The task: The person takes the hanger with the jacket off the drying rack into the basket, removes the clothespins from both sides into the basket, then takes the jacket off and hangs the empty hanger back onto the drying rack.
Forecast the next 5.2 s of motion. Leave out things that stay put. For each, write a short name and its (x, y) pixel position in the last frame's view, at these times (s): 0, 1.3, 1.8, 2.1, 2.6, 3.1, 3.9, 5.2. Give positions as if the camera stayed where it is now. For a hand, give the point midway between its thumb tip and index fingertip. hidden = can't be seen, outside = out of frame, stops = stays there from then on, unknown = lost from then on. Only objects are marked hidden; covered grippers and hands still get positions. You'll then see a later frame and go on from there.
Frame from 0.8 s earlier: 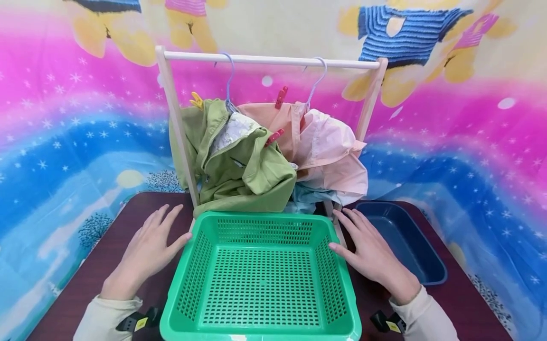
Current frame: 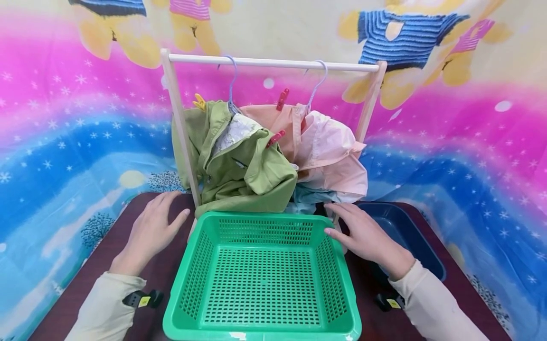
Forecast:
blue plastic hanger: (231, 101) (231, 101) (231, 101) (231, 101) (231, 101) (231, 101) (231, 102) (239, 90)
red clothespin: (277, 137) (277, 137) (277, 137) (277, 137) (277, 137) (277, 137) (277, 137) (288, 125)
yellow clothespin: (199, 102) (199, 102) (199, 102) (199, 102) (199, 102) (199, 102) (199, 102) (206, 90)
left hand: (185, 201) (187, 168) (188, 153) (191, 152) (192, 156) stops
right hand: (328, 218) (313, 198) (304, 187) (301, 178) (290, 167) (280, 163) (281, 160) (295, 150)

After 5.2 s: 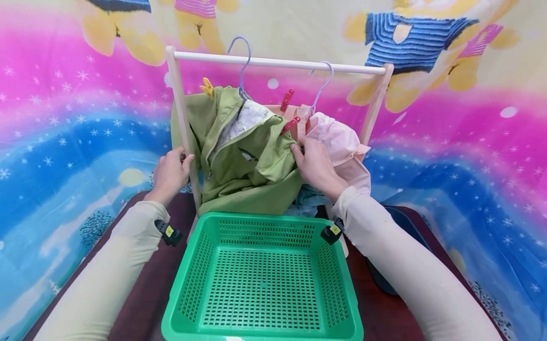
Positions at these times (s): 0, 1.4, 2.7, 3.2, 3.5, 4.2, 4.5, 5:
green jacket: (244, 156) (269, 152) (278, 181) (275, 196) (269, 198) (267, 208) stops
blue plastic hanger: (241, 88) (272, 82) (294, 145) (293, 184) (283, 215) (275, 252) stops
red clothespin: (291, 124) (331, 116) (350, 177) (349, 206) (345, 225) (339, 251) stops
yellow clothespin: (208, 88) (232, 87) (249, 146) (243, 186) (238, 210) (235, 241) stops
left hand: (192, 156) (193, 156) (195, 156) (196, 156) (195, 155) (197, 155) (192, 148) (228, 220)
right hand: (297, 150) (335, 142) (350, 193) (347, 214) (344, 229) (342, 245) stops

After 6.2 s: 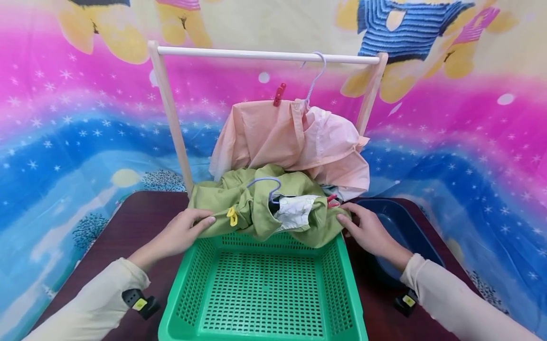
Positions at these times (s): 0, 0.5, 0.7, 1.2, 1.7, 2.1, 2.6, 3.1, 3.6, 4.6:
blue plastic hanger: (271, 197) (272, 172) (271, 177) (270, 184) (267, 187) (268, 187) (266, 183) stops
red clothespin: (332, 202) (336, 184) (334, 192) (330, 202) stops
yellow clothespin: (232, 216) (229, 189) (229, 190) (231, 201) (229, 206) stops
left hand: (218, 224) (214, 195) (214, 197) (213, 219) (208, 224) stops
right hand: (338, 215) (344, 200) (344, 213) (341, 227) (342, 224) (341, 218) (337, 199) (332, 201) stops

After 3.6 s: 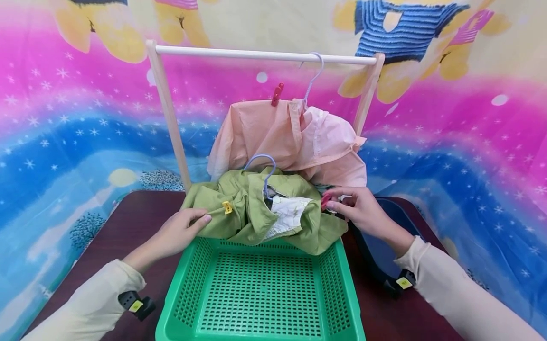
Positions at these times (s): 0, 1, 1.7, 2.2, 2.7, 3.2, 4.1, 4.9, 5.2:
red clothespin: (327, 201) (327, 200) (327, 198) (332, 196) (342, 196) (355, 198) (366, 200) (369, 201) (368, 206)
right hand: (329, 201) (328, 201) (330, 198) (343, 192) (351, 192) (363, 195) (376, 195) (378, 197) (377, 202)

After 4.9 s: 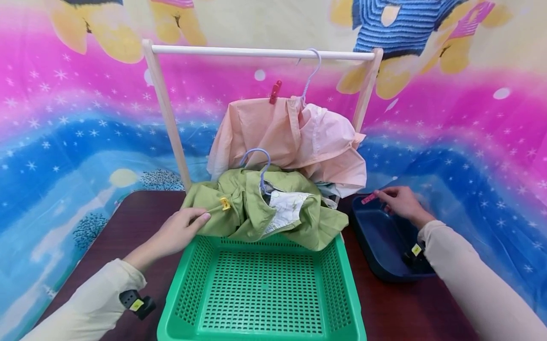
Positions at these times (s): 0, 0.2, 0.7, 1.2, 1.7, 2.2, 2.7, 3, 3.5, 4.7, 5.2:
red clothespin: (369, 198) (368, 203) (369, 211) (367, 217) (367, 221) stops
right hand: (379, 194) (377, 199) (382, 212) (381, 217) (381, 221) (382, 221) (381, 212) (381, 210) (376, 202) (350, 204) (330, 210)

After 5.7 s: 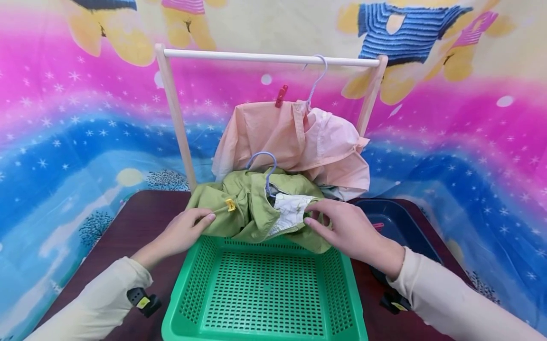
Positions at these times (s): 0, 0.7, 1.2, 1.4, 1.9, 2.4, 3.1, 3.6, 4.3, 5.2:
green jacket: (265, 209) (264, 209) (262, 198) (262, 194) (259, 186) (260, 183) (260, 183) (259, 181) (261, 207) (262, 208)
yellow clothespin: (231, 205) (231, 205) (231, 205) (231, 205) (231, 205) (231, 202) (231, 202) (231, 202) (248, 213) (289, 203)
right hand: (307, 219) (276, 224) (252, 221) (244, 215) (233, 204) (230, 205) (235, 208) (232, 206) (253, 210) (297, 196)

